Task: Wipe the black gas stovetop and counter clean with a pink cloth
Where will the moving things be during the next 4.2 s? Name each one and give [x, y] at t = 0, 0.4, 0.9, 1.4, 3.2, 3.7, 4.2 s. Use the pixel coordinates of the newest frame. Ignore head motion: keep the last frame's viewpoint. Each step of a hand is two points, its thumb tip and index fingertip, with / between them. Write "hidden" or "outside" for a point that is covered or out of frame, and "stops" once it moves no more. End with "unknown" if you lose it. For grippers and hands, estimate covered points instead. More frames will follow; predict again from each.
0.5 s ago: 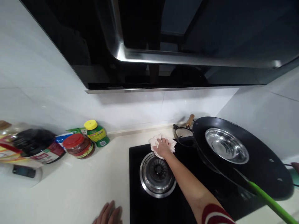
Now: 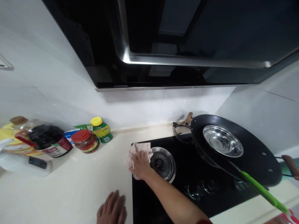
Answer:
pink cloth: [140, 157] [150, 194] [181, 168] [157, 142] [183, 154] [202, 169] [176, 179]
right hand: [129, 169]/[133, 155] [144, 209]/[144, 191] [174, 166]/[178, 161] [150, 144]/[154, 137] [178, 155]/[181, 147] [198, 164]/[203, 161] [171, 176]/[176, 171]

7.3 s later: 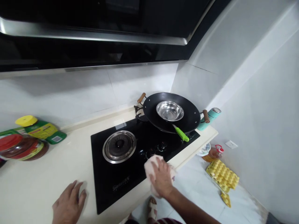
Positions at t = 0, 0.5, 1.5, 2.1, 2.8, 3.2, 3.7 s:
pink cloth: [157, 172] [156, 173] hidden [141, 159] [154, 140] [152, 141] [139, 149]
right hand: [151, 174]/[151, 162] [152, 178]/[149, 168] unknown

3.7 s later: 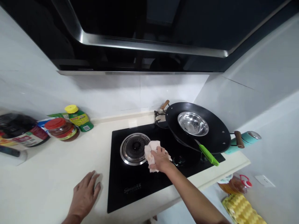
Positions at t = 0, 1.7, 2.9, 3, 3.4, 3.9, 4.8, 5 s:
pink cloth: [155, 155] hidden [169, 158] [172, 162] [170, 189] [192, 155] [195, 183] [211, 173]

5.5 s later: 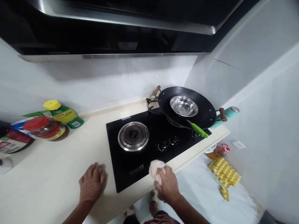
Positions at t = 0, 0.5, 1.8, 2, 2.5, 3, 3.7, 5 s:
pink cloth: [157, 172] [136, 190] [152, 140] [161, 134] [142, 155] [158, 163] [125, 175] [141, 121]
right hand: [158, 182]/[157, 170] [137, 186]/[137, 173] [154, 133]/[156, 128] [160, 128]/[165, 126] [135, 157]/[140, 147] [158, 163]/[157, 154] [127, 171]/[126, 162] [136, 121]/[137, 115]

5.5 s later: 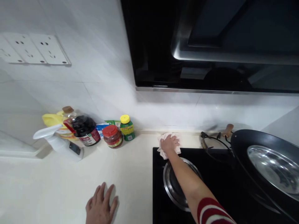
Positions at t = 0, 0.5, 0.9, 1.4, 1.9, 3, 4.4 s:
pink cloth: [169, 145] [133, 166] [153, 172] [164, 153] [191, 156] [175, 223] [199, 169]
right hand: [163, 138]/[171, 135] [121, 172]/[123, 160] [141, 178]/[142, 165] [161, 154]/[160, 144] [190, 158]/[189, 151] [170, 223]/[170, 209] [198, 166]/[200, 163]

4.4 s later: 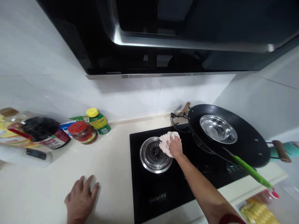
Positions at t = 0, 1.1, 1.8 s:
pink cloth: [169, 143] [159, 208] outside
right hand: [168, 141]/[170, 138] [160, 214]/[162, 196] outside/[140, 212]

